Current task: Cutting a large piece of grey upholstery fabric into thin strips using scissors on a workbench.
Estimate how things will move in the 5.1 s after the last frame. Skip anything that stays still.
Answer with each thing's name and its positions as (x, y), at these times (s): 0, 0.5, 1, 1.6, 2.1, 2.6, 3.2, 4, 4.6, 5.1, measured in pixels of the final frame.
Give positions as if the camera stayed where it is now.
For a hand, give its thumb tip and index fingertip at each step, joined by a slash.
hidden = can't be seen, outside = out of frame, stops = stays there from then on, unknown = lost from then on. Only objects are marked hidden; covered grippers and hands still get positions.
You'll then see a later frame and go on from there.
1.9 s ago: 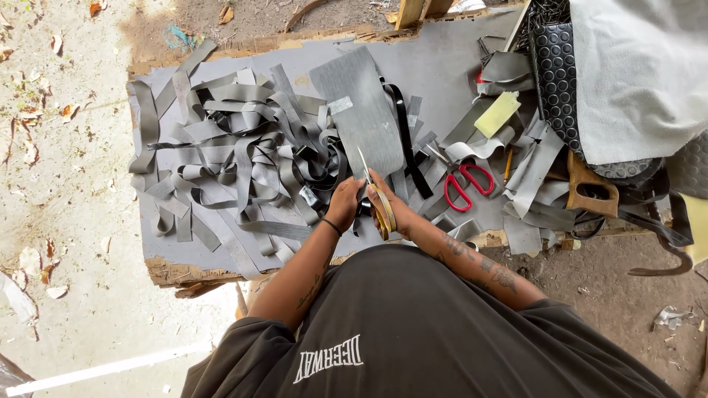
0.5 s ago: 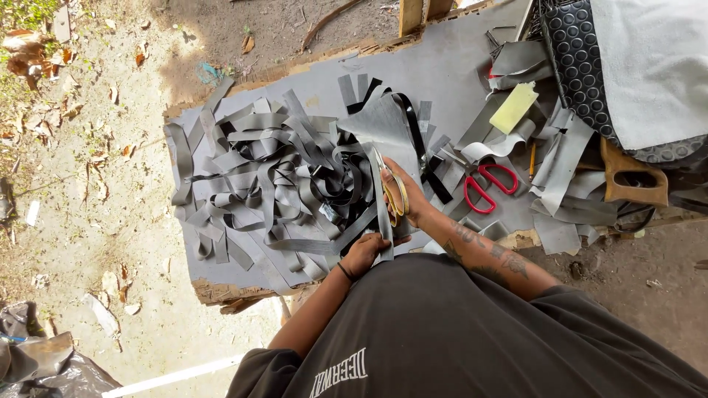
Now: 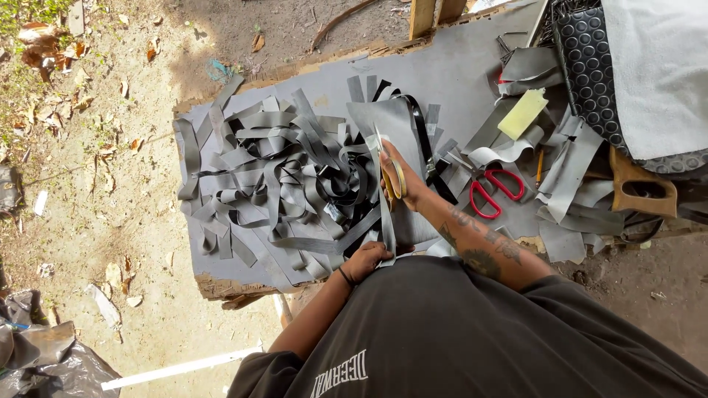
gold-handled scissors: (389, 169) (405, 120) (590, 392) outside outside (411, 213) (411, 204) (430, 176) (480, 136) (465, 129)
grey upholstery fabric sheet: (396, 149) (395, 196) (396, 194) (401, 198) (399, 196) (395, 158) (408, 154) (402, 194) (421, 172) (401, 166)
left hand: (391, 253)/(375, 258) (388, 254)/(373, 260) (353, 202)/(345, 219) (372, 184)/(372, 192) (368, 170)/(360, 176) (373, 163)/(371, 164) (395, 177)/(398, 182) (376, 193)/(383, 191) (404, 200)/(409, 178) (380, 224)/(386, 221)
right hand: (380, 150)/(382, 141) (399, 103)/(402, 87) outside outside outside (404, 204)/(397, 202) (405, 187)/(399, 187) (404, 182)/(429, 158) (443, 156)/(466, 125) (450, 127)/(462, 113)

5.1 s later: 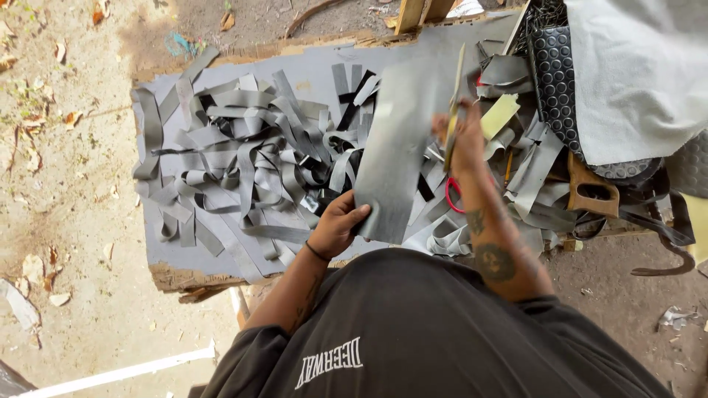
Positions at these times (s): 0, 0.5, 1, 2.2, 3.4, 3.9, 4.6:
gold-handled scissors: (454, 119) (412, 179) (391, 201) (383, 205) (379, 195) (365, 194) (365, 175)
grey upholstery fabric sheet: (394, 149) (371, 67) (364, 73) (353, 112) (362, 129) (359, 134) (374, 143)
left hand: (368, 207)/(373, 205) (366, 26)/(368, 26) (360, 129)/(362, 127) (363, 170)/(360, 179) (368, 204)/(370, 206) (354, 219)/(356, 224) (364, 234)/(364, 240)
right hand: (439, 116)/(452, 103) (405, 182)/(403, 168) (386, 192)/(388, 186) (375, 192)/(374, 191) (375, 178)/(372, 183) (361, 177)/(359, 181) (358, 157)/(357, 165)

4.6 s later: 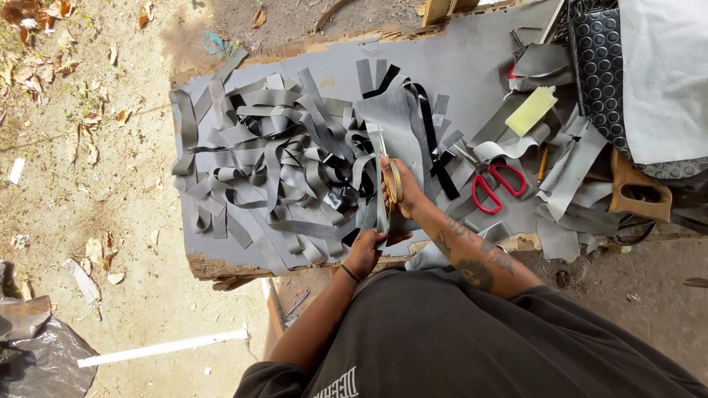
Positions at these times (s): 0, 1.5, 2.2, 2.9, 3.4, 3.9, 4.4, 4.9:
gold-handled scissors: (389, 174) (403, 116) (490, 190) (428, 218) (419, 223) (417, 222) stops
grey upholstery fabric sheet: (398, 142) (393, 185) (418, 56) (410, 111) (404, 116) (403, 122) (403, 125) (402, 137)
left hand: (387, 234)/(387, 239) (367, 232)/(370, 250) (405, 46)/(379, 36) (415, 174)/(411, 173) (404, 185)/(401, 184) (404, 189)/(402, 193) (404, 190)/(401, 192) (396, 210)/(394, 214)
right hand: (382, 157)/(382, 163) (387, 114)/(395, 108) (481, 184)/(482, 177) (420, 210)/(422, 206) (415, 210)/(412, 209) (412, 208)/(410, 208) (412, 210)/(412, 204) (411, 204)/(410, 198)

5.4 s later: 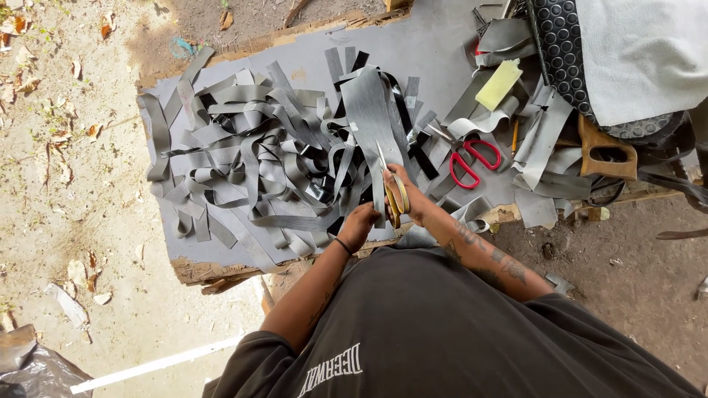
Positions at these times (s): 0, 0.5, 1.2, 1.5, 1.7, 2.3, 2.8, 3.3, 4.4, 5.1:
gold-handled scissors: (392, 188) (384, 187) (389, 196) (391, 189) (394, 191) (402, 169) (412, 156) (418, 147) (425, 168) (461, 143)
grey upholstery fabric sheet: (374, 130) (376, 137) (376, 137) (385, 137) (385, 142) (402, 146) (408, 172) (404, 185) (398, 190) (412, 177)
left hand: (373, 214)/(376, 215) (384, 222)/(380, 227) (372, 164)/(371, 173) (380, 171)/(369, 184) (378, 178)/(367, 191) (391, 190)/(377, 202) (386, 199)/(382, 211) (392, 209)/(390, 217) (379, 181)/(369, 180) (397, 181)/(395, 181)
right hand: (386, 168)/(385, 168) (378, 169)/(379, 165) (385, 180)/(384, 174) (389, 178)/(387, 171) (391, 174)/(388, 166) (403, 154)/(397, 147) (415, 139)/(411, 131) (420, 135)/(413, 125) (407, 187)/(418, 152) (430, 152)/(457, 129)

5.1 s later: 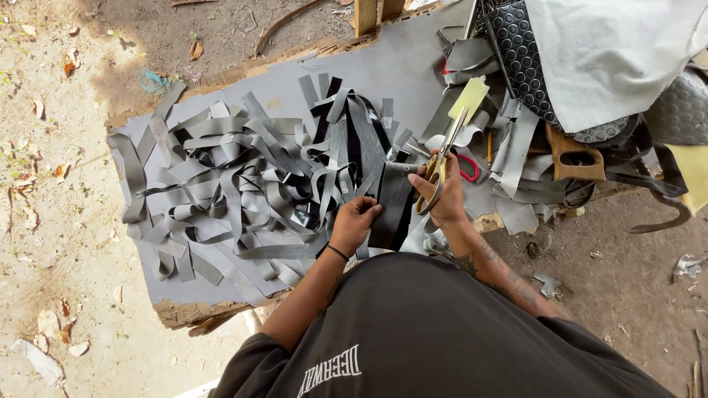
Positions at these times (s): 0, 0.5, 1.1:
grey upholstery fabric sheet: (395, 201) (397, 190) (396, 183)
left hand: (380, 206)/(378, 205) (387, 209)/(382, 209) (376, 208)/(371, 192)
right hand: (410, 176)/(433, 152) (410, 160)/(438, 139) (418, 156)/(445, 142)

